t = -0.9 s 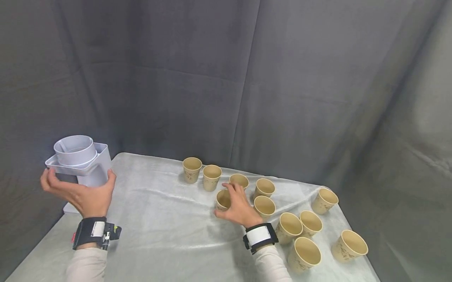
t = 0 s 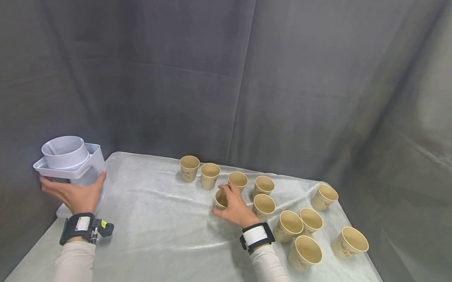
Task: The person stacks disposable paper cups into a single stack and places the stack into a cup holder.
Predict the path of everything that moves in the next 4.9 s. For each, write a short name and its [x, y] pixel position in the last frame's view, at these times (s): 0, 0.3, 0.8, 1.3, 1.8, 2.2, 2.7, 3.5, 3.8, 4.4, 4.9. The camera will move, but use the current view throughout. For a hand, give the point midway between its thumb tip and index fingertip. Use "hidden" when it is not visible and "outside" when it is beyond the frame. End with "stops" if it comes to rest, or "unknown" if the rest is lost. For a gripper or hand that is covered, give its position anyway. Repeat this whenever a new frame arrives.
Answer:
white plastic cup holder: [72, 169] [73, 169] [73, 169] [76, 169] [87, 171] [112, 173] [126, 183] [129, 186] [129, 190] stops
brown paper cup: [221, 202] [221, 201] [221, 201] [220, 202] [221, 203] [219, 213] [208, 230] stops
left hand: [83, 171] [87, 165] [92, 162] [95, 162] [108, 162] [130, 164] [144, 172] [147, 179] [122, 188] [133, 178] [184, 155]
right hand: [217, 194] [219, 194] [219, 194] [219, 194] [218, 195] [215, 206] [207, 222] [204, 225] [206, 221] [210, 224] [209, 228]

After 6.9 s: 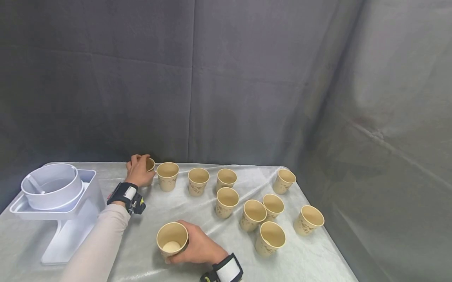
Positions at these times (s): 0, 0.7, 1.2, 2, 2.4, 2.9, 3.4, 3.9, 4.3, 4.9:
brown paper cup: [149, 168] [145, 159] [149, 173] [168, 210] [173, 223] [177, 228] [176, 232] [176, 233] [171, 234] [171, 233]
left hand: [156, 162] [153, 152] [159, 165] [179, 199] [184, 213] [186, 219] [185, 223] [187, 220] [181, 192] [179, 169]

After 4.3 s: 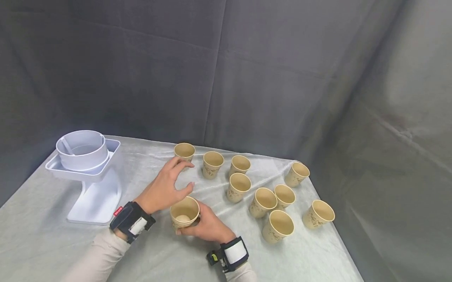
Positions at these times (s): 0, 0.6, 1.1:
left hand: [197, 173] [195, 152] [198, 152]

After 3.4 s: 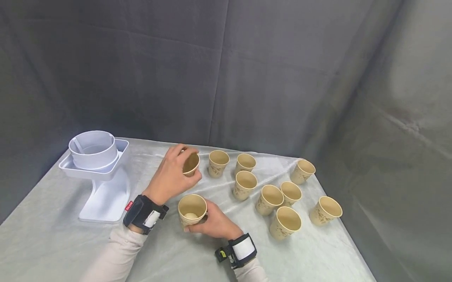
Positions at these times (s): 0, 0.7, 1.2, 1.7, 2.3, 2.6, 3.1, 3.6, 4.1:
brown paper cup: [190, 166] [196, 184] [197, 193] [199, 202] [199, 208] [200, 209] [198, 208] [193, 208] [193, 207]
left hand: [201, 161] [206, 177] [207, 186] [208, 195] [207, 199] [207, 199] [209, 196] [198, 199] [199, 206]
right hand: [189, 212] [190, 212] [189, 212] [191, 212] [194, 209] [195, 210] [195, 209] [213, 192] [213, 160]

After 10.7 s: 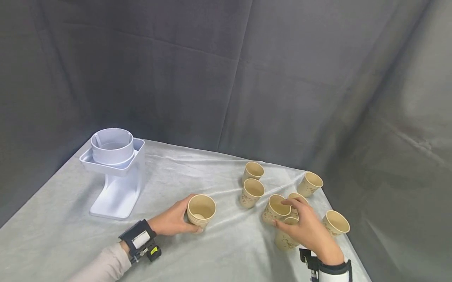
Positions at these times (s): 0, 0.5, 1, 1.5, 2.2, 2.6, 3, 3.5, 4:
brown paper cup: [287, 234] [287, 234] [291, 233] [291, 233] [291, 232] [294, 230] [282, 222] [256, 204] [235, 190]
right hand: [275, 208] [287, 219] [286, 222] [286, 222] [286, 221] [289, 219] [277, 214] [253, 196] [235, 183]

